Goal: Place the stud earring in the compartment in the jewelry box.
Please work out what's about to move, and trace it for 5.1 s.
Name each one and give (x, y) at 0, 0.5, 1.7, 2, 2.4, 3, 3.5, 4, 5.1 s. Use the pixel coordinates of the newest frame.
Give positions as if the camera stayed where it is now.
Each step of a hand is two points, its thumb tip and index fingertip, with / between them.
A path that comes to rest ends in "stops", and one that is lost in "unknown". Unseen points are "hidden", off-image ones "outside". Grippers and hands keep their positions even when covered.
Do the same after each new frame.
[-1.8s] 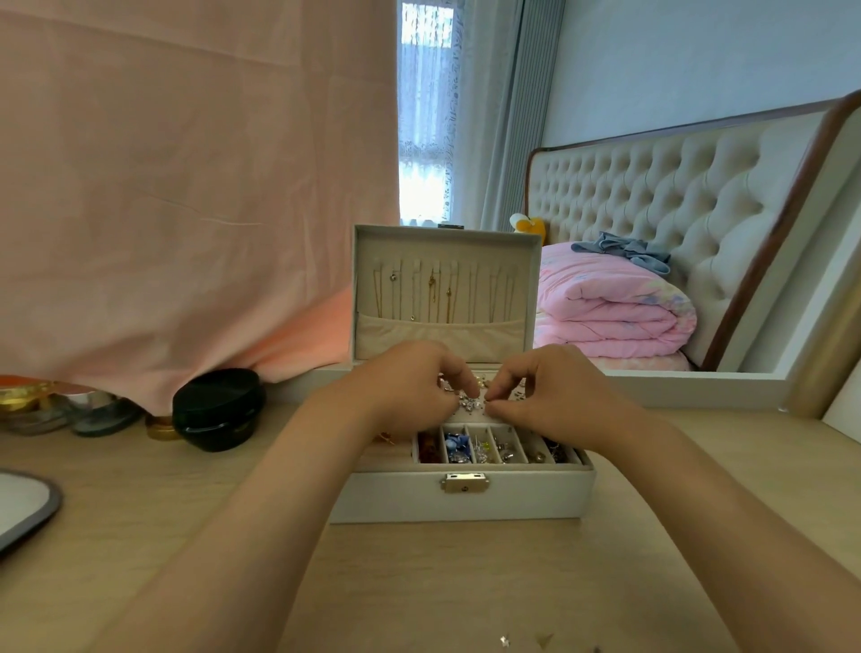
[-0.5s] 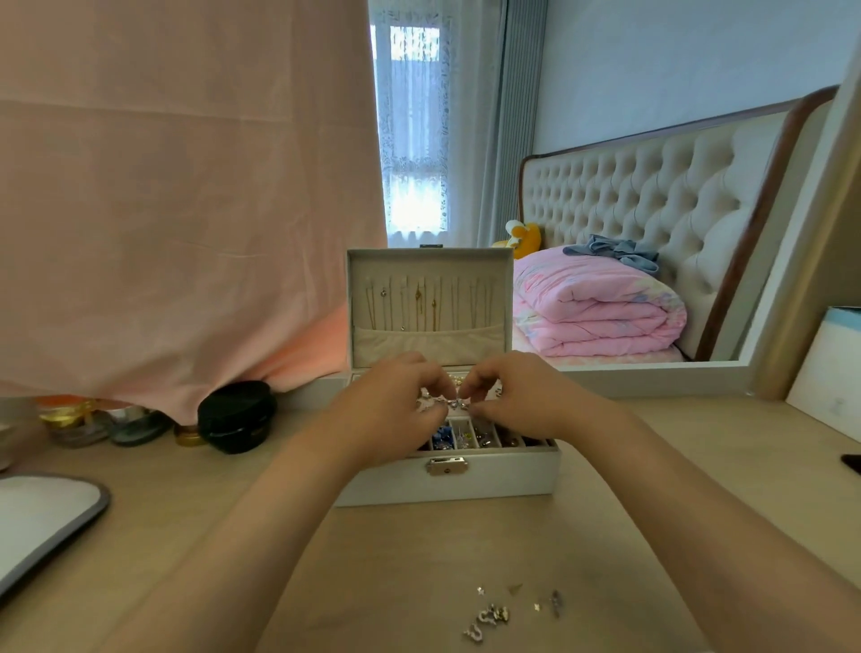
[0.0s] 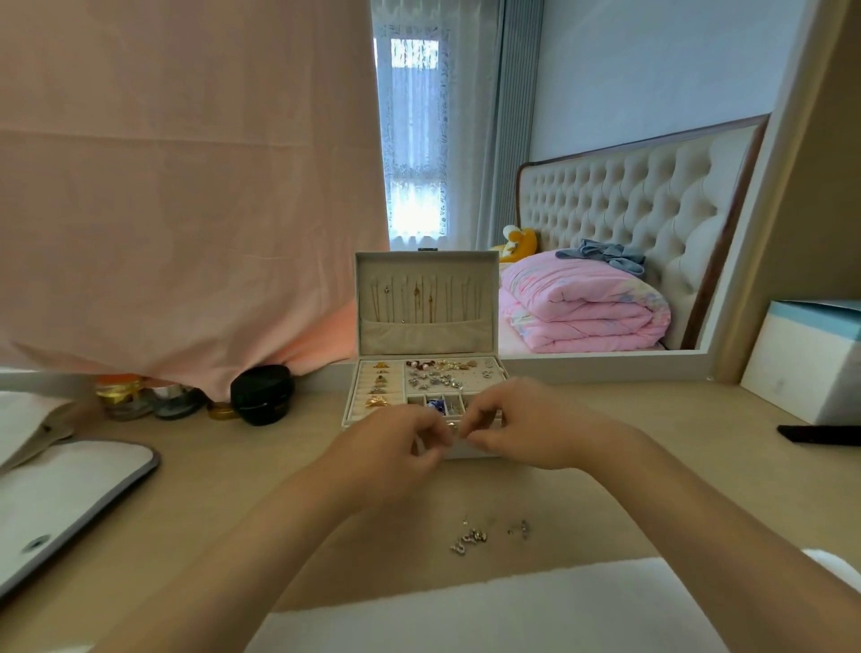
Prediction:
tiny shiny stud earring: (465, 524) hidden (459, 457) (453, 431) (474, 359) hidden hidden (492, 338) (492, 337)
small gold stud earring: (490, 522) hidden hidden (456, 428) (478, 356) (495, 348) (494, 377) hidden hidden
left hand: (443, 448)/(453, 444) (473, 517)/(476, 502) (462, 475)/(462, 467) (458, 442)/(464, 441) (477, 364)/(479, 370) (489, 342)/(487, 342) (480, 334)/(480, 335) (489, 326)/(493, 332) (487, 333)/(495, 337)
right hand: (469, 437)/(459, 437) (486, 524)/(474, 516) (460, 447)/(461, 453) (454, 426)/(460, 431) (479, 360)/(480, 357) (499, 349)/(498, 350) (494, 377)/(495, 378) (491, 348)/(492, 332) (493, 340)/(494, 333)

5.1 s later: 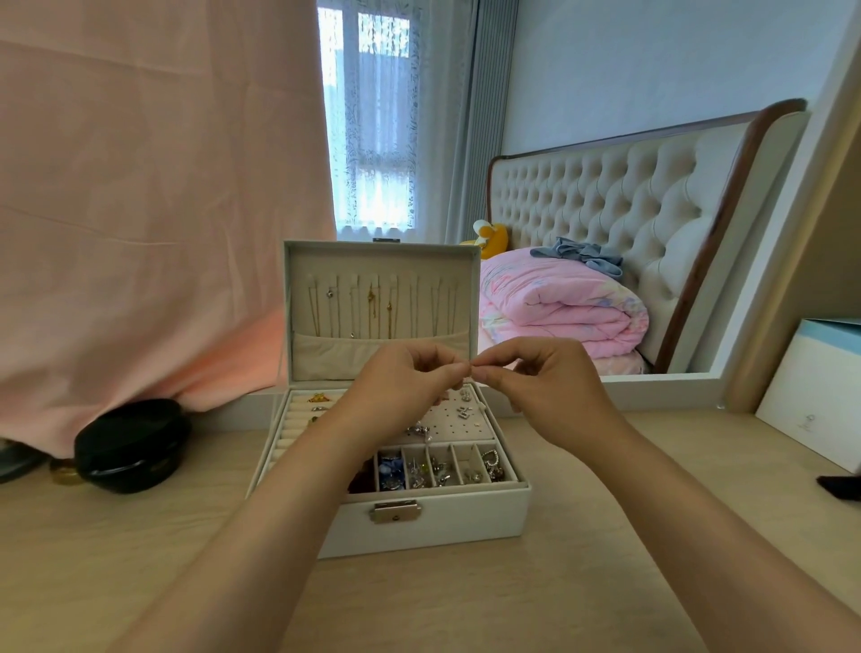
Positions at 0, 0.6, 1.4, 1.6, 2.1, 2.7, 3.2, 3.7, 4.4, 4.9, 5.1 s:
tiny shiny stud earring: (472, 366) (465, 409) hidden hidden hidden hidden hidden hidden hidden hidden hidden
silver crystal stud earring: outside outside outside outside (491, 644) (455, 598) (431, 606) (438, 618) (421, 597) hidden hidden
tiny round stud earring: outside outside outside outside outside outside outside (467, 628) (451, 617) (437, 525) (435, 429)
left hand: (465, 362)/(476, 368) (457, 407)/(466, 400) (462, 406)/(474, 394) (466, 449)/(471, 451) outside outside/(484, 609) (442, 639)/(457, 625) (452, 651)/(466, 583) (454, 630)/(472, 622) (444, 538)/(447, 541) (434, 444)/(437, 449)
right hand: (474, 371)/(475, 363) (471, 405)/(464, 409) (490, 401)/(469, 404) (486, 459)/(472, 468) outside (453, 618)/(459, 616) outside (473, 637)/(473, 633) (453, 631)/(451, 535) (442, 530)/(438, 512) (433, 435)/(439, 431)

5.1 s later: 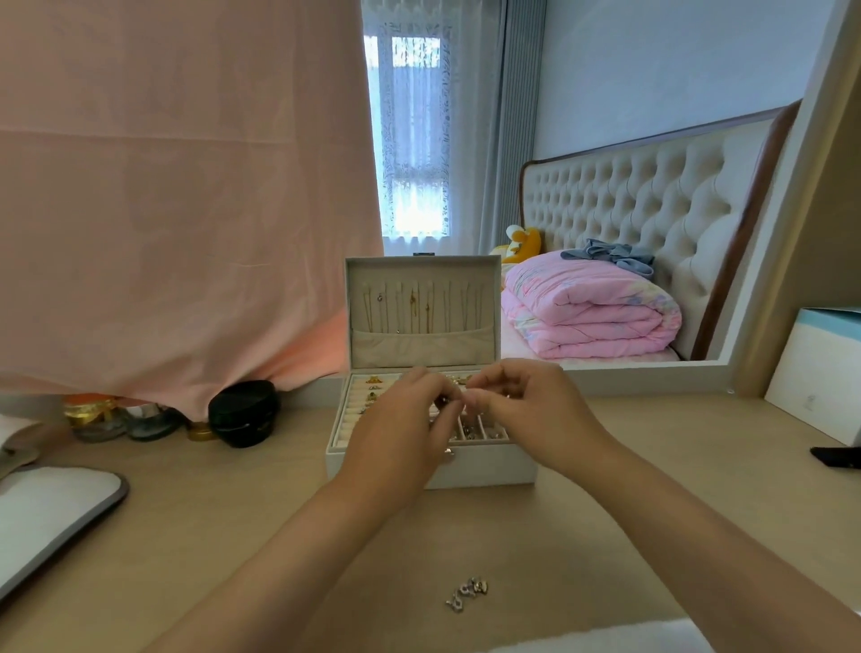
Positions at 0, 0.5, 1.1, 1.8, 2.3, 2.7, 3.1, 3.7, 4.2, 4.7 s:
silver crystal stud earring: hidden hidden hidden hidden (445, 340) (441, 336) (445, 337) (434, 325) (436, 350) (455, 377)
tiny round stud earring: (463, 392) (493, 365) (499, 395) (495, 399) hidden hidden hidden hidden hidden hidden
left hand: (462, 401)/(464, 404) (471, 340)/(476, 339) (469, 365)/(474, 366) (460, 354)/(462, 353) (442, 327)/(448, 334) (434, 323)/(441, 335) (437, 329)/(442, 324) (426, 318)/(431, 332) (427, 349)/(435, 348) (427, 372)/(444, 372)
right hand: (461, 394)/(465, 390) (495, 365)/(492, 364) (497, 394)/(498, 394) (496, 396)/(496, 398) (441, 347)/(445, 333) (445, 328)/(440, 336) (446, 324)/(437, 337) (435, 334)/(434, 317) (437, 353)/(435, 349) (454, 372)/(460, 372)

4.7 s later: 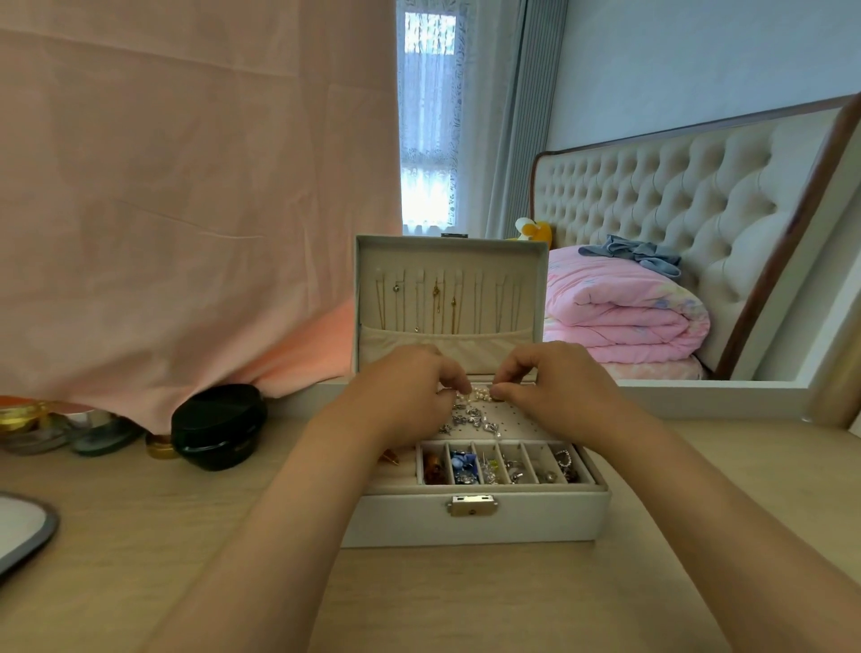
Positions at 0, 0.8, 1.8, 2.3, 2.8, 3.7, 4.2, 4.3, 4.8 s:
silver crystal stud earring: (487, 392) (485, 394) (480, 408) hidden hidden hidden hidden hidden hidden
chunky metallic stud earring: hidden hidden hidden hidden outside (499, 635) outside outside hidden
curved silver stud earring: hidden hidden hidden hidden outside outside outside outside (512, 582)
left hand: (456, 386)/(476, 387) (460, 396)/(478, 391) (469, 406)/(479, 401) (474, 398)/(481, 389) (487, 566)/(480, 567) outside/(520, 633) outside/(480, 651) outside (487, 609)/(507, 598)
right hand: (488, 387)/(496, 388) (489, 389)/(495, 389) (487, 398)/(488, 403) (501, 387)/(482, 393) (501, 559)/(490, 565) (497, 623)/(500, 644) outside outside (523, 611)/(506, 590)

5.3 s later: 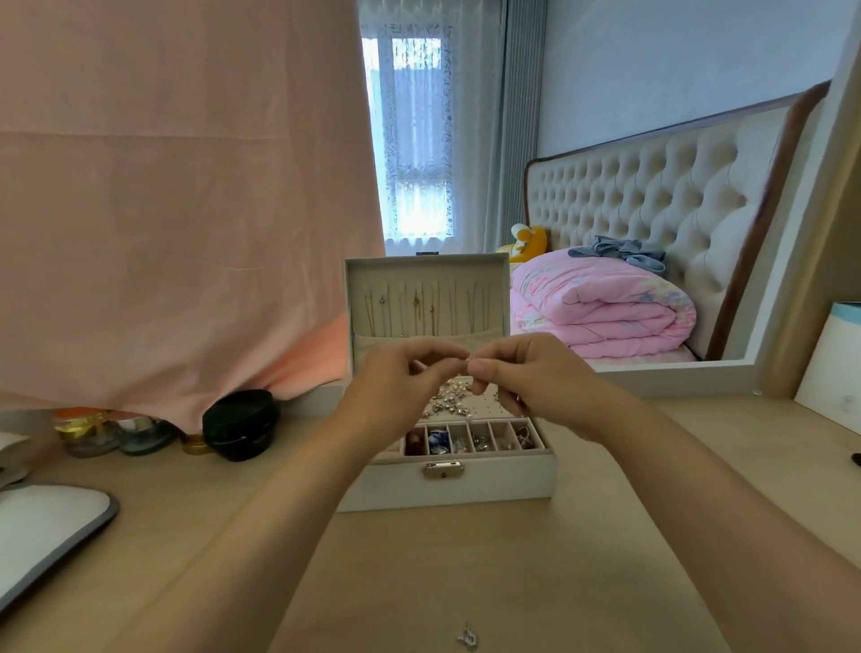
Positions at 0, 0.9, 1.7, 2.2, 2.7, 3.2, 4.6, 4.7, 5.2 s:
chunky metallic stud earring: hidden hidden hidden hidden (457, 339) (458, 332) (443, 345) (441, 355) (431, 356)
curved silver stud earring: (467, 362) (456, 345) (471, 393) (470, 389) hidden hidden hidden hidden hidden
left hand: (462, 361)/(472, 354) (458, 343)/(458, 344) (460, 362)/(455, 365) (457, 353)/(452, 351) (457, 335)/(455, 327) (453, 335)/(460, 333) (430, 382)/(450, 379) (427, 381)/(445, 379) (426, 365)/(436, 351)
right hand: (471, 366)/(469, 383) (459, 339)/(458, 341) (471, 396)/(468, 392) (474, 389)/(466, 391) (453, 346)/(453, 332) (455, 337)/(459, 331) (444, 340)/(445, 343) (439, 352)/(444, 354) (432, 354)/(435, 357)

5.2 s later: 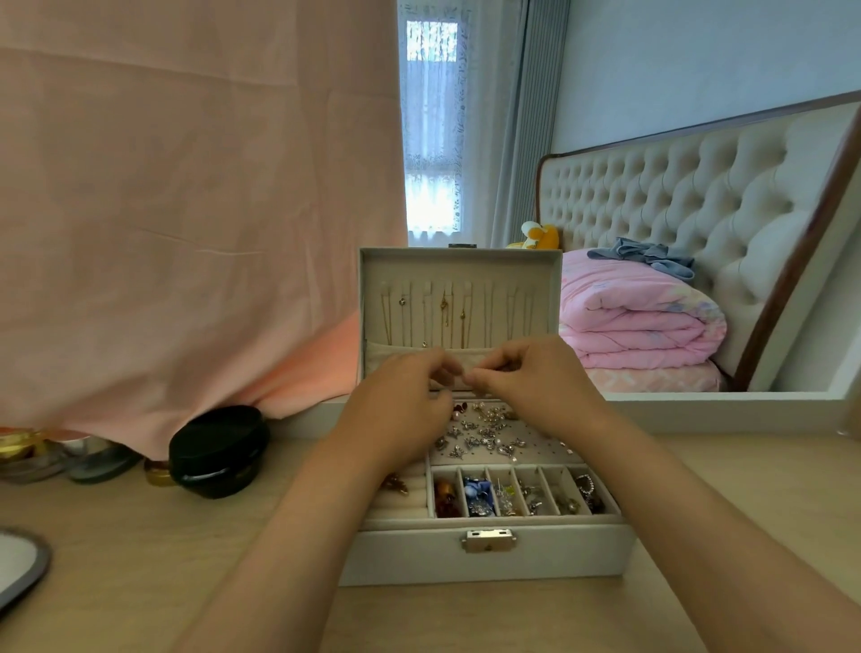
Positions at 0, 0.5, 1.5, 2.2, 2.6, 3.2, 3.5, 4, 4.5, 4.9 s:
chunky metallic stud earring: (465, 377) (465, 364) (460, 411) hidden hidden hidden hidden hidden hidden hidden
left hand: (458, 388)/(470, 371) (474, 366)/(474, 346) (441, 409)/(466, 391) (462, 395)/(474, 378) (468, 585)/(479, 586) outside outside outside outside outside
right hand: (464, 373)/(470, 378) (467, 365)/(465, 363) (476, 402)/(456, 411) (492, 404)/(464, 403) (494, 617)/(473, 637) outside outside outside outside outside

